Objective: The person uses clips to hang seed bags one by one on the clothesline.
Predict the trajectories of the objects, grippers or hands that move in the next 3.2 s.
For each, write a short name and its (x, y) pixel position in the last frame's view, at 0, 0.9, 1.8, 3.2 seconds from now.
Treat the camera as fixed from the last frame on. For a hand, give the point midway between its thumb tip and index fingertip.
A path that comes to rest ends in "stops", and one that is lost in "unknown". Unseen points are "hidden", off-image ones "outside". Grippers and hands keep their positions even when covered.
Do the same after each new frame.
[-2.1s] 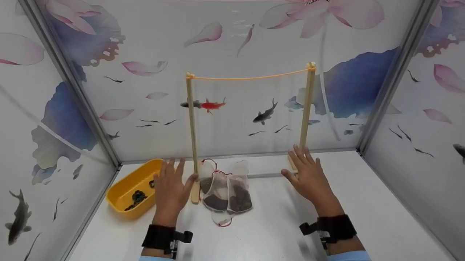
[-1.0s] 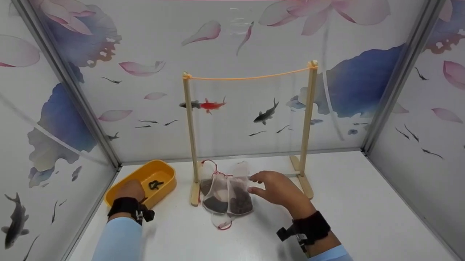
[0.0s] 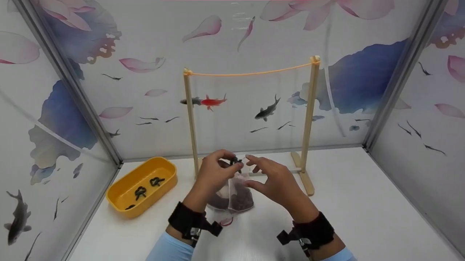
mesh bag of large brown seeds: (240, 196) (241, 195) (232, 143) (248, 127)
dark green clip: (235, 163) (262, 163) (266, 120) (251, 99)
left hand: (242, 162) (234, 181) (233, 129) (245, 104)
right hand: (249, 170) (270, 162) (275, 116) (269, 89)

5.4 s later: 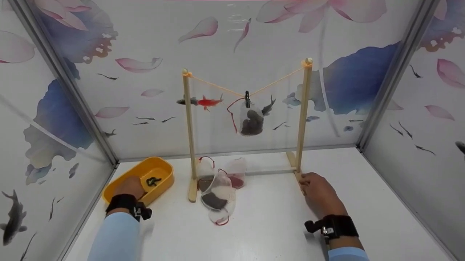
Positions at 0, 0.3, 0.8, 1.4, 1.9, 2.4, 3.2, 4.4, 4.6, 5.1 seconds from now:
mesh bag of black seeds: (215, 196) (215, 196) (215, 196) (215, 196) (215, 196) (218, 196) (216, 189) (228, 121) (230, 122) (230, 127)
dark green clip: hidden (147, 165) (198, 166) (228, 173) (240, 176) (256, 172) (260, 170) (236, 90) (236, 92) (235, 98)
left hand: (146, 189) (158, 168) (207, 163) (237, 172) (240, 172) (220, 182) (216, 170) (232, 101) (234, 103) (230, 113)
right hand: (304, 182) (304, 182) (303, 183) (250, 175) (247, 178) (263, 172) (267, 169) (242, 86) (241, 87) (252, 95)

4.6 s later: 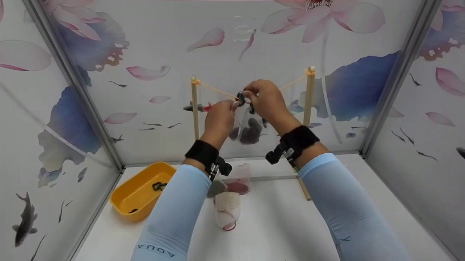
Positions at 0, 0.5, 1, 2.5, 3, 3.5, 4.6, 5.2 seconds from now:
dark green clip: (158, 186) (158, 186) (158, 186) (158, 186) (157, 185) (155, 183) (228, 176) (239, 176)
left hand: (239, 110) (236, 118) (210, 161) (163, 176) unknown
right hand: (247, 94) (257, 101) (293, 143) (309, 188) (310, 188) (309, 189) (307, 188) (257, 169)

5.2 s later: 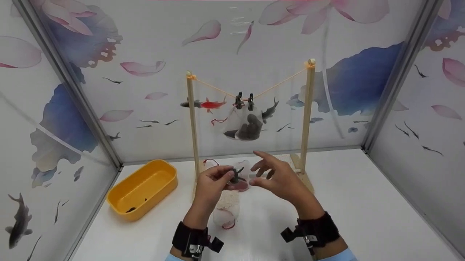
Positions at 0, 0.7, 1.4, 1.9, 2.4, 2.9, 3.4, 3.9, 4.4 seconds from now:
mesh bag of white seeds: (227, 207) (227, 207) (228, 206) (233, 203) (231, 197) (205, 151) (220, 118) (224, 121) (230, 127)
dark green clip: (237, 175) (244, 181) (259, 169) (262, 169) (263, 167) (253, 128) (230, 85) (227, 92) (230, 99)
left hand: (238, 172) (246, 176) (223, 216) (231, 217) (233, 193) (206, 140) (220, 97) (227, 100) (228, 114)
right hand: (256, 166) (251, 180) (266, 169) (269, 169) (271, 166) (263, 127) (237, 80) (229, 91) (259, 112)

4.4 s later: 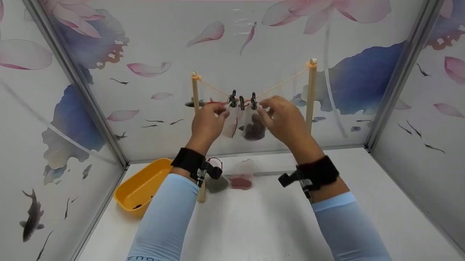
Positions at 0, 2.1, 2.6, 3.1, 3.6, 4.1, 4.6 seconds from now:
dark green clip: hidden hidden hidden hidden (209, 164) (234, 172) (247, 181)
right hand: (262, 111) (313, 186) (312, 185) (311, 186) (312, 186) (287, 171) (253, 180)

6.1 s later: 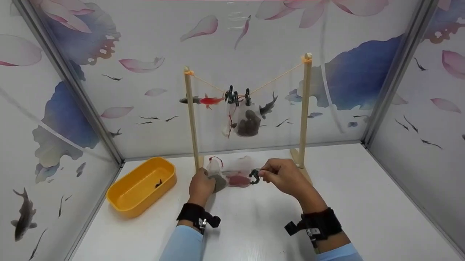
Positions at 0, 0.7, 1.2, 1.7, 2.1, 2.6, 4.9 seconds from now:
mesh bag of green seeds: (217, 178) (208, 148) (211, 115) (219, 112) (219, 115) (219, 120) (219, 120)
dark green clip: (255, 176) (262, 163) (242, 92) (222, 86) (221, 92) (225, 96) (225, 96)
dark green clip: (158, 183) (158, 183) (158, 183) (158, 183) (158, 183) (158, 183) (159, 169)
left hand: (214, 176) (206, 137) (211, 99) (219, 92) (218, 99) (211, 120) (166, 174)
right hand: (263, 175) (269, 160) (249, 90) (225, 81) (224, 87) (267, 110) (307, 181)

